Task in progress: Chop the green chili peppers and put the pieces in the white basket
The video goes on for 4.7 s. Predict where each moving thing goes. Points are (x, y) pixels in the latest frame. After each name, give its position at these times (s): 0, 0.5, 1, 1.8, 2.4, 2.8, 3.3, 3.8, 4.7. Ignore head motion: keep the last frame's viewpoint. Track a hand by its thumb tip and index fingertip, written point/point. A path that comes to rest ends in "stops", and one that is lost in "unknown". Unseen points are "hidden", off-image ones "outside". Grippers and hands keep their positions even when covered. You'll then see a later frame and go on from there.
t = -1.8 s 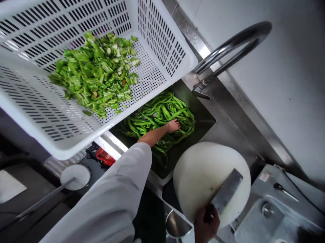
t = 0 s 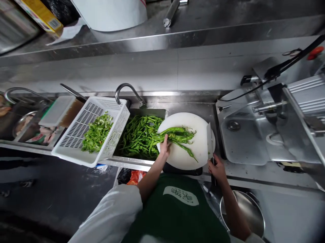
steel cleaver with black handle: (210, 143) hidden hidden (210, 146) (199, 138) (166, 134) (143, 129) (172, 136) (210, 142)
bunch of long green chili peppers: (175, 136) (174, 138) (174, 131) (150, 133) (120, 154) (109, 164) (110, 164) (118, 151) (180, 130)
left hand: (169, 134)/(169, 136) (163, 149)/(160, 149) (167, 138)/(168, 123) (156, 138)/(154, 139) (127, 163)/(132, 157) (118, 171)/(124, 164) (115, 173)/(120, 168) (127, 162)/(127, 157) (179, 139)/(183, 133)

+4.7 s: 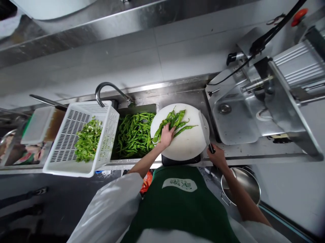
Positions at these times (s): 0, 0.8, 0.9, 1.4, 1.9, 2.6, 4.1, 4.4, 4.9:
steel cleaver with black handle: (205, 130) (207, 129) (207, 129) (210, 128) (210, 129) (201, 131) (210, 137) (206, 141) (205, 139)
bunch of long green chili peppers: (173, 123) (175, 128) (176, 128) (179, 128) (177, 132) (174, 130) (174, 130) (173, 130) (171, 130)
left hand: (174, 132)/(176, 125) (174, 125)/(173, 121) (173, 123)/(173, 117) (183, 135)/(186, 130) (188, 148)/(188, 144) (183, 132)/(181, 129) (189, 141)/(188, 136) (187, 140)/(188, 137) (186, 141)/(186, 131)
right hand: (208, 149)/(206, 144) (209, 148)/(209, 149) (209, 148)/(209, 149) (210, 148)/(212, 151) (209, 145)/(210, 148) (208, 149)/(208, 149) (219, 154)/(219, 156) (218, 158)/(219, 160) (217, 156)/(218, 158)

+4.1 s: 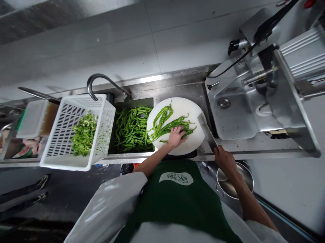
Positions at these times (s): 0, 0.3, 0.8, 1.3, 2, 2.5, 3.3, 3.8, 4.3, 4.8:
steel cleaver with black handle: (207, 132) (202, 136) (201, 134) (197, 136) (191, 133) (197, 132) (192, 128) (189, 123) (190, 124) (191, 125)
left hand: (186, 136)/(185, 132) (183, 135)/(185, 132) (182, 136)/(183, 127) (186, 136)/(185, 133) (186, 134)/(186, 134) (179, 124)/(180, 120) (181, 123)/(180, 124) (180, 123)/(180, 123) (173, 121)/(173, 116) (176, 123)/(176, 120)
right hand: (215, 150)/(215, 151) (214, 154)/(215, 156) (213, 152)/(213, 153) (211, 153)/(212, 155) (204, 146)/(205, 148) (207, 148)/(208, 150) (200, 143)/(202, 145) (195, 135)/(197, 137) unknown

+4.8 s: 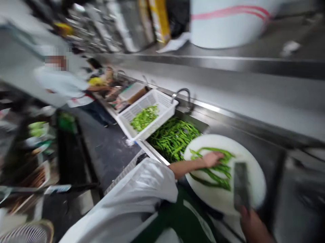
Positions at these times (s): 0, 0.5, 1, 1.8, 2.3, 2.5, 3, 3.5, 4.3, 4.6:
steel cleaver with black handle: (237, 182) (238, 184) (239, 185) (242, 182) (241, 176) (237, 169) (241, 182) (238, 181) (237, 164) (234, 159)
left hand: (220, 164)/(222, 162) (220, 159)/(221, 157) (221, 158)/(223, 159) (226, 164)/(227, 163) (226, 163)/(227, 163) (225, 163)/(227, 163) (224, 162)/(224, 163) (220, 153)/(223, 151) (217, 151)/(217, 150) (217, 151)/(217, 151)

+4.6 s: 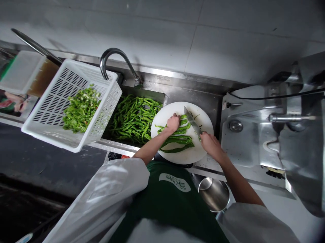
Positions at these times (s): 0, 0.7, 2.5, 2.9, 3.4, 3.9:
steel cleaver with black handle: (192, 122) (222, 150) (217, 160) (224, 165) (232, 168) (223, 158)
handful of pepper stem ends: (198, 124) (201, 131) (118, 190) hidden hidden hidden
single green pepper stem: hidden hidden (196, 132) (196, 132) (201, 133) (176, 138)
left hand: (179, 119)/(179, 119) (195, 116)/(191, 111) (124, 170)/(119, 173) (182, 170)/(183, 173) (199, 135)/(200, 136) (176, 141)/(175, 138)
right hand: (201, 137)/(202, 138) (223, 167)/(221, 172) (218, 176)/(223, 182) (222, 180)/(224, 188) (228, 186)/(227, 193) (222, 173)/(222, 181)

